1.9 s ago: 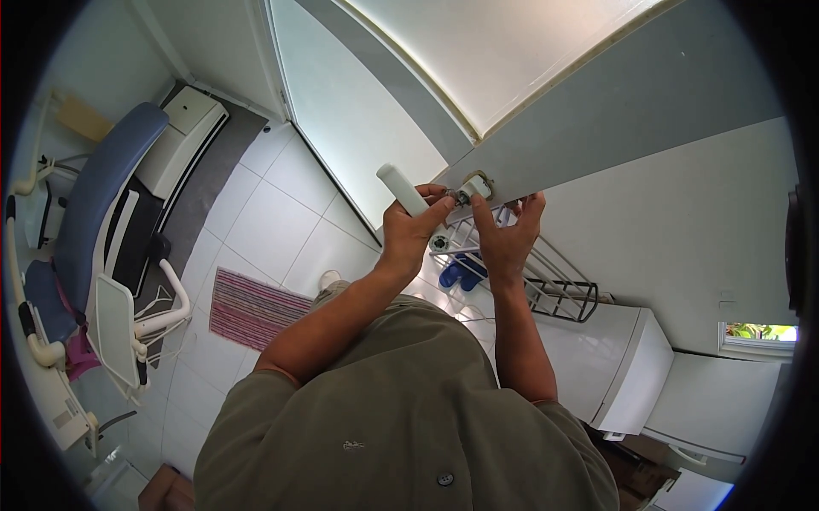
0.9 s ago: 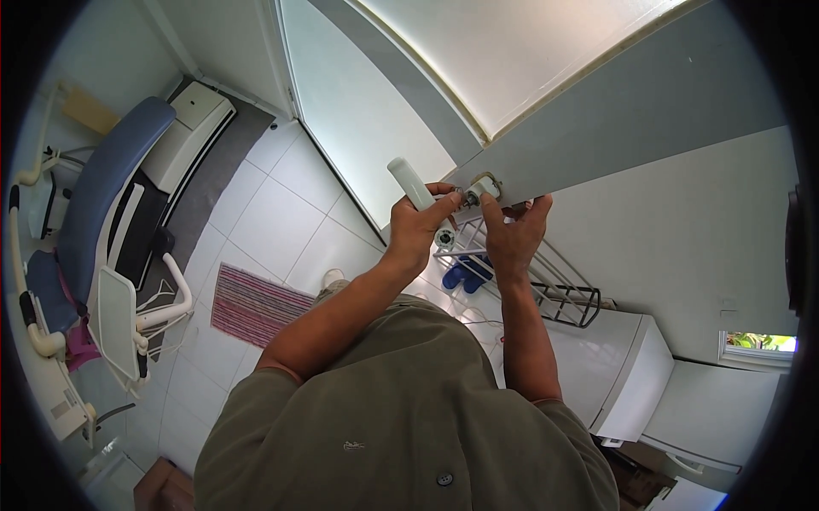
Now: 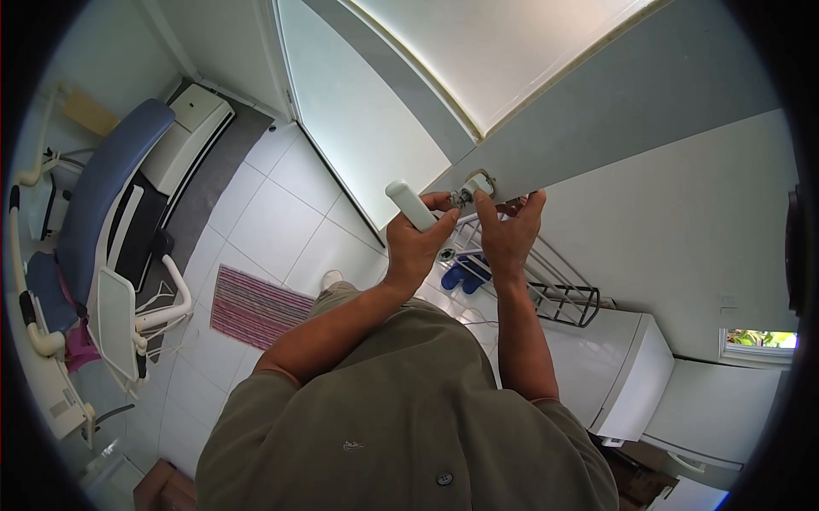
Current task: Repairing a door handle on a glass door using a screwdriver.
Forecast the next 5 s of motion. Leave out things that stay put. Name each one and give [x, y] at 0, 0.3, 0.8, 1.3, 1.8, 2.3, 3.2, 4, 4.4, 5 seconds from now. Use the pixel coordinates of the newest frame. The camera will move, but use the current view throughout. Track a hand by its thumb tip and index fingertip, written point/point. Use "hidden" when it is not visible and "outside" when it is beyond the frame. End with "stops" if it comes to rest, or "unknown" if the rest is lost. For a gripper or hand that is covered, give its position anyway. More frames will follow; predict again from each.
white lever door handle: [417, 212] [429, 210] [434, 207] [429, 208] [428, 207] [438, 204] [424, 191] [424, 183] [428, 177] [429, 173]
left hand: [455, 217]/[448, 198] [463, 214]/[455, 197] [469, 209]/[459, 193] [465, 212]/[457, 199] [462, 211]/[457, 195] [469, 207]/[464, 192] [458, 201]/[457, 192] [456, 197]/[458, 192] stops

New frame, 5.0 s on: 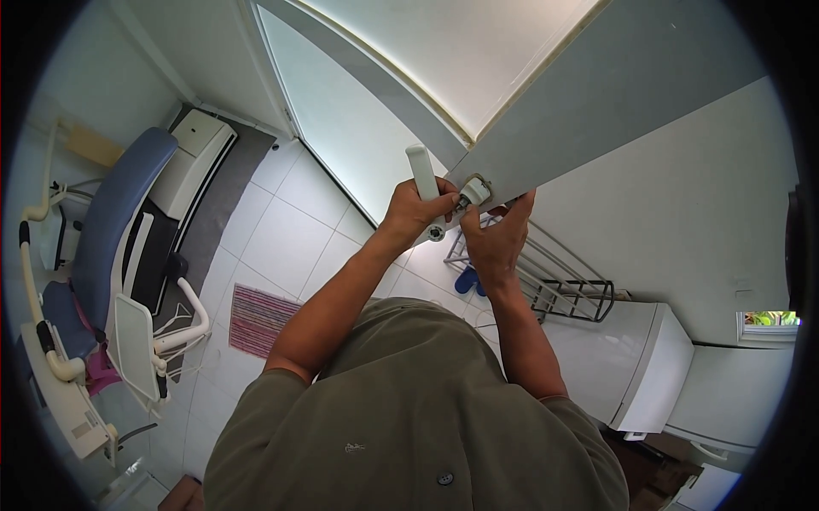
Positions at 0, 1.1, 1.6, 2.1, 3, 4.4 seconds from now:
white lever door handle: [426, 184] [405, 177] [401, 176] [403, 178] [410, 179] [420, 186]
gray-framed frosted glass door: [430, 119] [401, 95] [396, 88] [398, 91] stops
left hand: [455, 202]/[455, 198] [430, 192]/[436, 179] [426, 193]/[432, 181] [430, 192]/[433, 184] [434, 192]/[433, 192] [438, 189]/[439, 198]
right hand: [477, 209]/[525, 175] [461, 207]/[501, 169] [459, 207]/[501, 170] [451, 207]/[504, 170] [456, 204]/[508, 169] [455, 201]/[509, 169]

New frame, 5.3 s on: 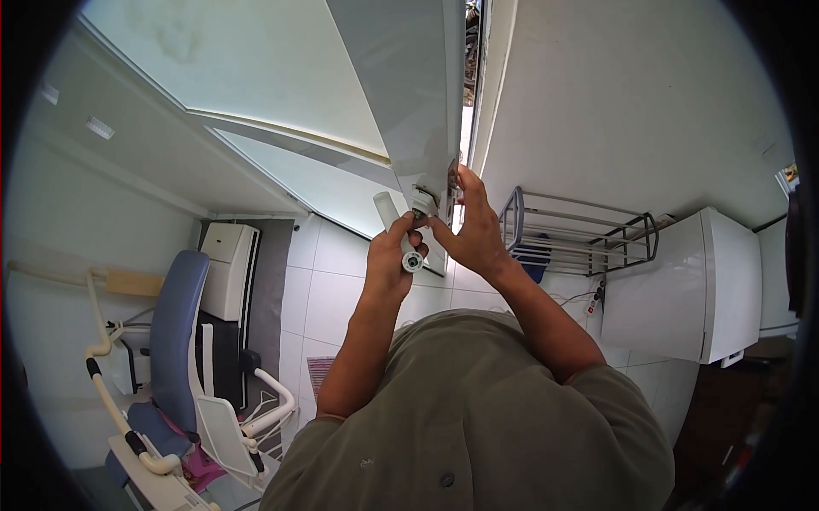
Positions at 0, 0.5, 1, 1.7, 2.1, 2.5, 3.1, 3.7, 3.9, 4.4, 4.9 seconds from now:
white lever door handle: [394, 225] [396, 228] [397, 230] [393, 229] [393, 225] [394, 223] [372, 227] [374, 222] stops
left hand: [404, 216]/[418, 220] [404, 216]/[422, 220] [402, 240]/[422, 223] [398, 249]/[416, 223] [396, 247]/[411, 223] [396, 242]/[414, 222] [380, 238]/[391, 225] [384, 226]/[391, 220] [385, 223]/[391, 220] stops
right hand: [438, 220]/[461, 169] [423, 273]/[423, 252] [424, 268]/[424, 246] [447, 224]/[475, 179] [429, 222]/[458, 169] [430, 216]/[457, 167] [426, 216]/[455, 170] unknown

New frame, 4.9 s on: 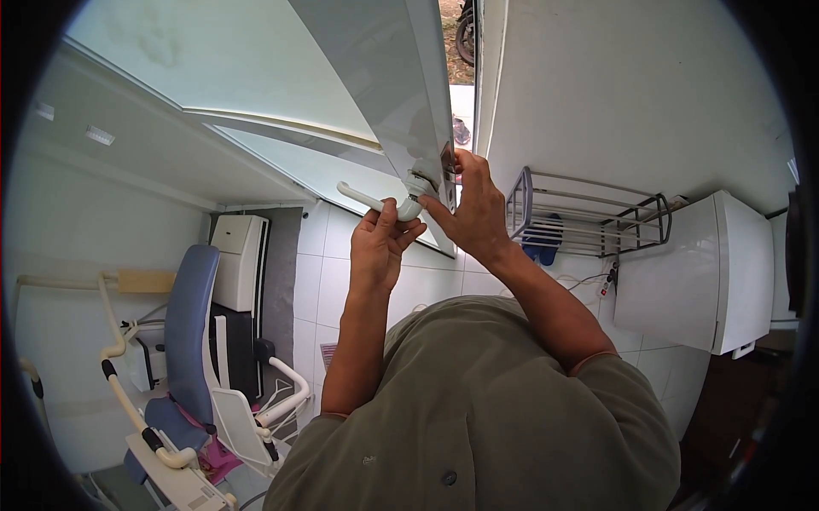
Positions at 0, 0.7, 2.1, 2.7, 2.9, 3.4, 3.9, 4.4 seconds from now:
white lever door handle: [377, 204] [379, 207] [384, 197] [383, 199] [384, 201] [384, 194] [384, 194] [386, 186]
right hand: [428, 199]/[454, 152] [435, 199]/[455, 151] [411, 205]/[459, 141] stops

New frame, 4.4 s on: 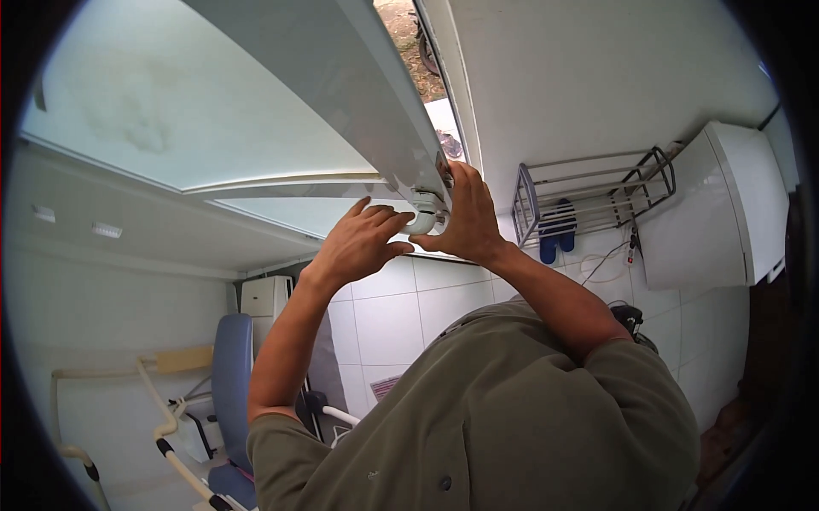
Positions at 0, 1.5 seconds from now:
white lever door handle: [390, 222] [388, 252]
gray-framed frosted glass door: [329, 184] [278, 191]
left hand: [408, 247]/[399, 223] [410, 265]/[387, 259]
right hand: [414, 232]/[447, 161] [393, 153]/[390, 167]

